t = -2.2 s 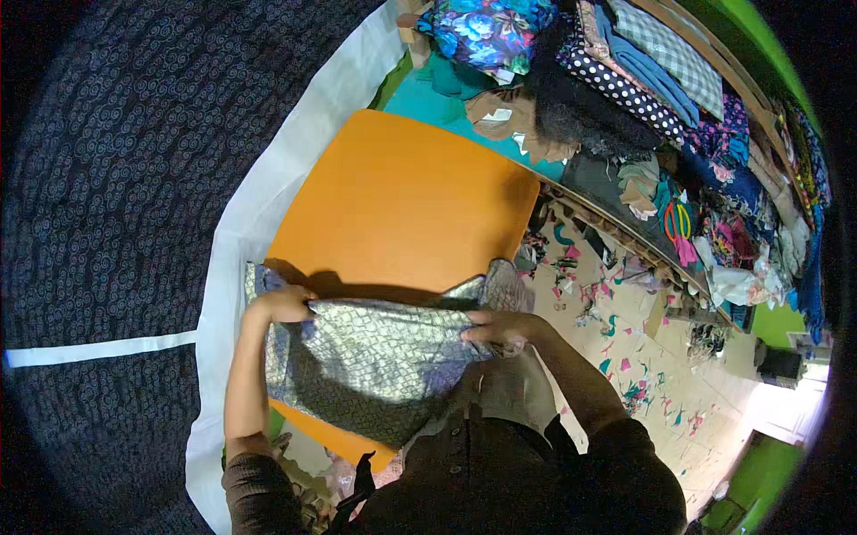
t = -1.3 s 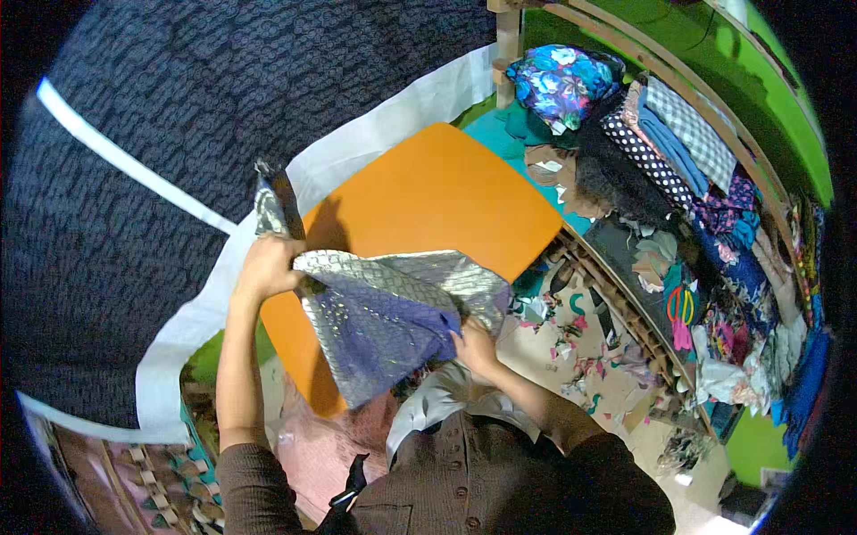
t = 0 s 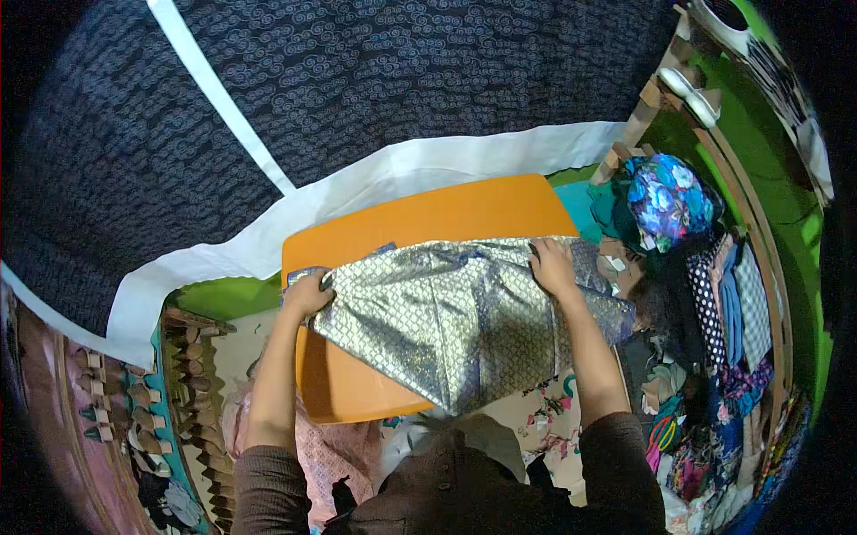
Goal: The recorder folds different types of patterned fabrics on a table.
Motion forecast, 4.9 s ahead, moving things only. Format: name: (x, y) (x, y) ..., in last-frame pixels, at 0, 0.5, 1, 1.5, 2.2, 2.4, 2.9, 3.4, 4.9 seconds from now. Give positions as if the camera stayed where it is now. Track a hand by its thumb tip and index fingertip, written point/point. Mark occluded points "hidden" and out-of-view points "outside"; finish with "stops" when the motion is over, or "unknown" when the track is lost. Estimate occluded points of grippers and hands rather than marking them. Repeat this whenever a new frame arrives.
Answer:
gold and purple brocade fabric: (455, 314) (456, 316) (469, 316) (464, 293) (415, 259) (407, 264) (415, 265) (430, 278) (486, 127)
left hand: (331, 292)/(324, 272) (333, 300)/(327, 286) (325, 300)/(321, 288) (295, 306)/(286, 307) (435, 375)/(399, 359) (429, 350)/(383, 349) (377, 374)/(363, 334) (404, 353)/(389, 328) (381, 127)/(382, 111)
right hand: (533, 259)/(535, 240) (533, 278)/(533, 267) (522, 286)/(525, 276) (532, 198)/(526, 194) (480, 302)/(459, 289) (477, 287)/(461, 284) (490, 267)/(477, 261) (522, 311)/(527, 295) (586, 138)/(572, 126)

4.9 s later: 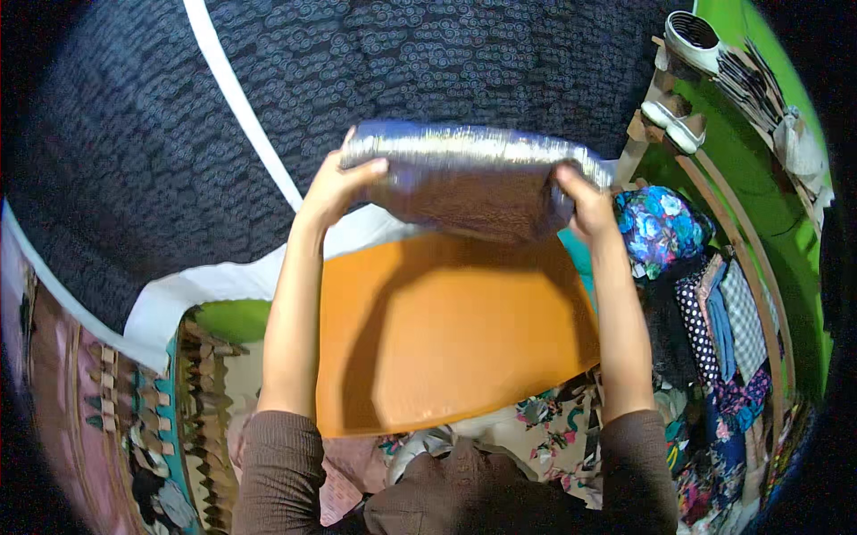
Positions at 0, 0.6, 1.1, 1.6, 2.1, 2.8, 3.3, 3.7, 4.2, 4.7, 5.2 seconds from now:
gold and purple brocade fabric: (471, 174) (451, 328) (453, 320) (445, 344) (448, 322) (447, 328) (417, 327) (415, 330) (423, 358) (429, 370) (427, 365)
left hand: (387, 174)/(389, 160) (391, 387)/(379, 391) (417, 407)/(421, 372) (397, 364)/(406, 345) (438, 333)/(433, 308) (429, 331)/(422, 304) (383, 357)/(394, 345) (377, 314)/(362, 296) (398, 304)/(387, 280) (399, 308)/(394, 312) (397, 314)/(388, 319)
right hand: (557, 177)/(547, 168) (508, 377)/(509, 377) (488, 413)/(479, 386) (517, 359)/(509, 359) (454, 323)/(459, 302) (485, 327)/(486, 301) (456, 332)/(467, 309) (452, 328)/(470, 305) (435, 306)/(422, 282) (426, 308)/(422, 303) (456, 317)/(469, 299)

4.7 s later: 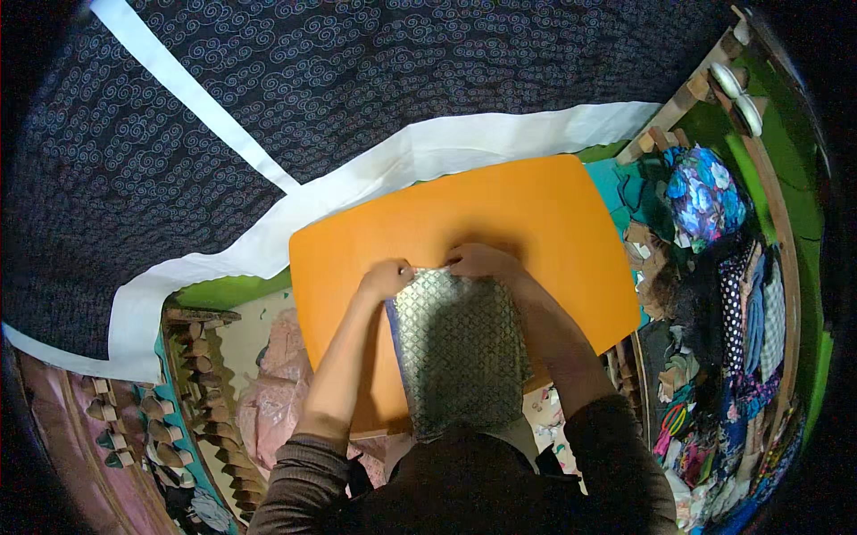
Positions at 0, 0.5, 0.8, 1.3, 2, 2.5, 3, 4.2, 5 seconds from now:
gold and purple brocade fabric: (458, 348) (456, 342) (455, 341) (462, 339) (491, 323) (517, 324) (708, 221) (713, 189) (722, 192)
left hand: (416, 275)/(408, 278) (415, 284)/(401, 286) (391, 295)/(381, 295) (394, 296)/(385, 290) (435, 296)/(420, 275) (459, 293)/(444, 277) (661, 152)/(646, 146) (709, 168)/(702, 150) (590, 275)/(573, 254)
right hand: (450, 275)/(442, 266) (487, 285)/(499, 260) (509, 310)/(520, 290) (496, 331)/(506, 302) (546, 324)/(575, 313) (560, 345)/(562, 333) (727, 265)/(727, 255) (716, 200)/(728, 204) (600, 250)/(600, 231)

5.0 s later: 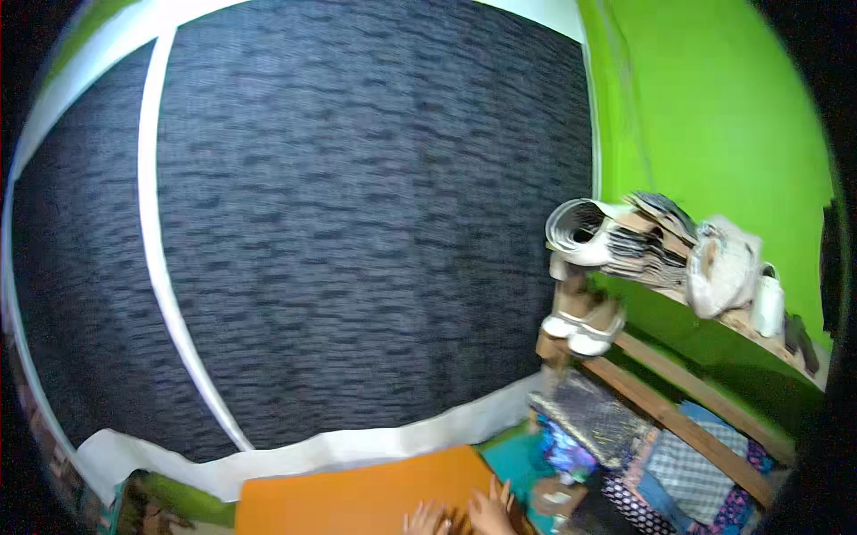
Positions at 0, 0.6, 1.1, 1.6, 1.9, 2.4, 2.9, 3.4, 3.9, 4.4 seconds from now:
left hand: (447, 522)/(437, 510) outside unknown
right hand: (467, 504)/(471, 491) outside unknown

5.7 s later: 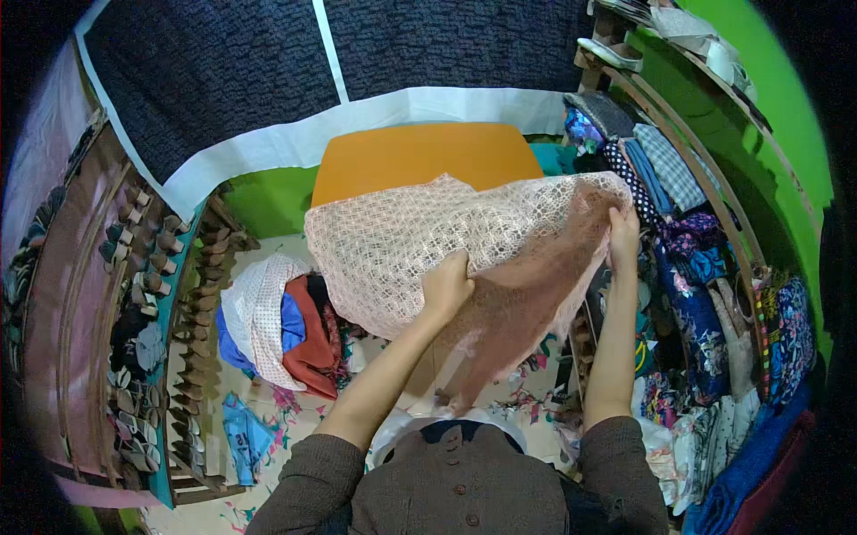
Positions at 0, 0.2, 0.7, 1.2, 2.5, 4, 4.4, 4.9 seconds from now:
pink lace fabric with sheer lining: (469, 261) (451, 257) (410, 313) (413, 332) (455, 310) (512, 295) (439, 311) (508, 290)
left hand: (468, 278)/(461, 267) (494, 282)/(469, 224) (423, 301)/(412, 294) (422, 324)/(418, 316) (513, 409)/(528, 367) (437, 202)/(424, 209) (422, 198)/(410, 205) (377, 274)/(375, 256)
right hand: (605, 206)/(599, 193) (574, 218)/(561, 190) (483, 314)/(453, 297) (496, 256)/(501, 250) (531, 222)/(510, 196) (632, 234)/(636, 205) (487, 354)/(484, 265) (578, 183)/(567, 175)

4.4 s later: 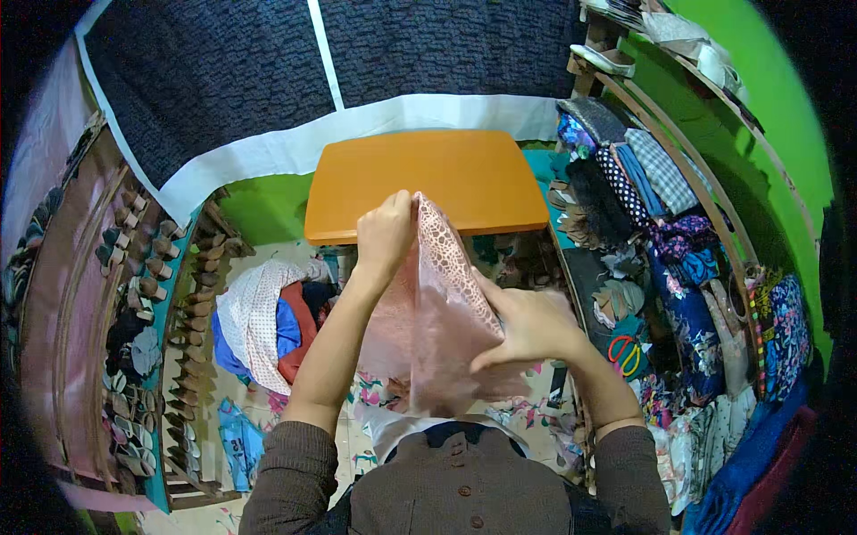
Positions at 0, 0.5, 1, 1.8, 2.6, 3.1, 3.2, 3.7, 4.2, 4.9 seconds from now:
pink lace fabric with sheer lining: (435, 314) (504, 294) (519, 294) (459, 263) (430, 314) (448, 310) (450, 307) (452, 320) (452, 315) (495, 302)
left hand: (418, 202)/(406, 209) (374, 278)/(372, 260) (437, 323)/(428, 290) (350, 220)/(361, 225) (411, 281)/(395, 239) (362, 223)/(360, 219) (377, 225)/(377, 232) (427, 239)/(413, 250) (338, 223)/(338, 179) (448, 316)/(450, 300)
right hand: (483, 357)/(480, 268) (573, 187)/(562, 179) (569, 174)/(557, 167) (536, 201)/(544, 183) (445, 244)/(445, 231) (455, 232)/(472, 211) (464, 241)/(479, 198) (512, 250)/(507, 231) (460, 214)/(468, 213) (521, 170)/(533, 165)

